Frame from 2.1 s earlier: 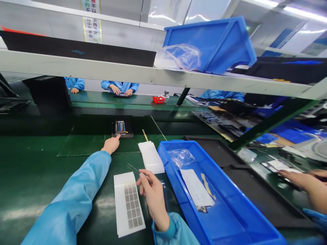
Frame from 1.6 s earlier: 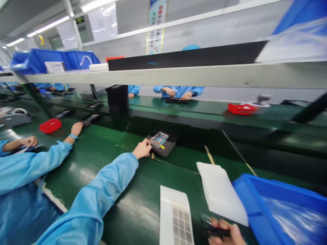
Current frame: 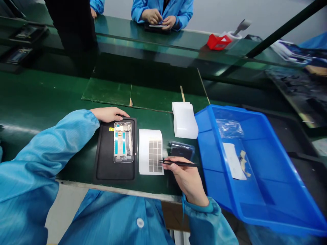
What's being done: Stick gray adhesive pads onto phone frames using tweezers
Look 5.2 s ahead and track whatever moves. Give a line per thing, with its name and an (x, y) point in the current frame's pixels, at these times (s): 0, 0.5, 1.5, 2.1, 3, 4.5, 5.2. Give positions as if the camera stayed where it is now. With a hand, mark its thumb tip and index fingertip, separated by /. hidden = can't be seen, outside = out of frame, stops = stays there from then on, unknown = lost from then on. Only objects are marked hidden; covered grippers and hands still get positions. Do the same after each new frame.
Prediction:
black tweezers: (179, 163) (175, 151) (165, 141) (167, 142) (166, 150) (138, 131) (138, 132)
gray adhesive pad: hidden hidden hidden hidden (145, 147) (122, 133) (122, 133)
left hand: (122, 119)/(129, 119) (151, 146)/(154, 141) (148, 148)/(150, 140) (148, 149)/(149, 139) (143, 146)/(145, 147) (115, 136)/(117, 135) (115, 135)/(117, 135)
right hand: (171, 164)/(171, 159) (163, 149)/(164, 147) (155, 140)/(156, 139) (157, 141)/(159, 140) (155, 150)/(158, 147) (127, 131)/(130, 132) (127, 131)/(129, 132)

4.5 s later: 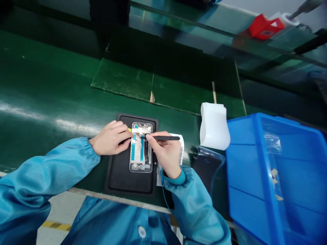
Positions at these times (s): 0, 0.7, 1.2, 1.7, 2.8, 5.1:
left hand: (131, 139)/(132, 137) (131, 139)/(132, 137) (131, 140)/(133, 137) (133, 143)/(137, 137) (132, 146)/(138, 140) unknown
right hand: (147, 135)/(149, 136) (147, 135)/(148, 136) (146, 136)/(148, 136) (146, 136)/(147, 137) (154, 132)/(156, 132) unknown

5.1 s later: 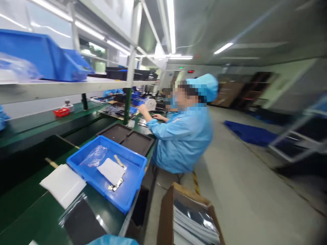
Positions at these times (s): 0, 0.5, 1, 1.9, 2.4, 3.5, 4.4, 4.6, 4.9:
black tweezers: hidden hidden (62, 232) outside outside outside outside outside outside

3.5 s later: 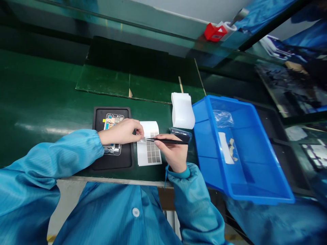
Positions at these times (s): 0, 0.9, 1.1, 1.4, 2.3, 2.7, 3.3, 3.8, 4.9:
black tweezers: (167, 141) (152, 129) (133, 125) (130, 126) (125, 125) stops
gray adhesive pad: (145, 139) (130, 131) (116, 127) (114, 128) (110, 127) stops
left hand: (139, 136)/(142, 138) (110, 116)/(110, 114) (109, 117)/(107, 117) (105, 118)/(107, 116) (103, 124)/(105, 123) stops
right hand: (154, 140)/(157, 137) (138, 128)/(141, 129) (120, 124)/(124, 125) (118, 125)/(121, 126) (115, 126)/(116, 125) stops

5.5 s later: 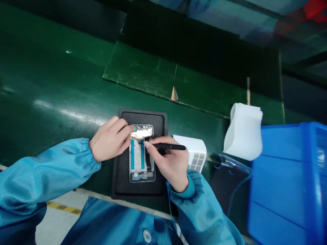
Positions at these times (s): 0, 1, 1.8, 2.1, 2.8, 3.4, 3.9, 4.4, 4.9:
black tweezers: (163, 146) (187, 150) outside outside outside outside outside outside (172, 140)
left hand: (131, 133)/(132, 131) (134, 149)/(138, 143) (192, 166)/(198, 154) (245, 178)/(247, 164) (277, 200)/(273, 198) (272, 197)/(269, 197) (263, 191)/(263, 192) (235, 157)/(250, 144) (128, 135)/(133, 132)
right hand: (147, 142)/(149, 142) (166, 143)/(171, 144) (262, 221)/(263, 215) (279, 229)/(278, 223) (326, 239)/outside (311, 230)/(325, 235) (304, 224)/(321, 234) (293, 206)/(291, 203) (157, 138)/(159, 137)

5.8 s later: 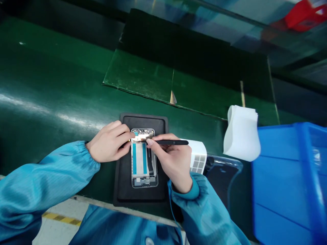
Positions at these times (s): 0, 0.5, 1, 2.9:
black tweezers: (166, 142) (166, 142) (165, 143) (178, 164)
left hand: (131, 141)/(135, 138) (131, 141)/(135, 138) (132, 145)/(137, 140) (151, 116)/(144, 120)
right hand: (148, 139)/(152, 139) (148, 139)/(151, 139) (148, 139)/(151, 140) (163, 167)/(162, 163)

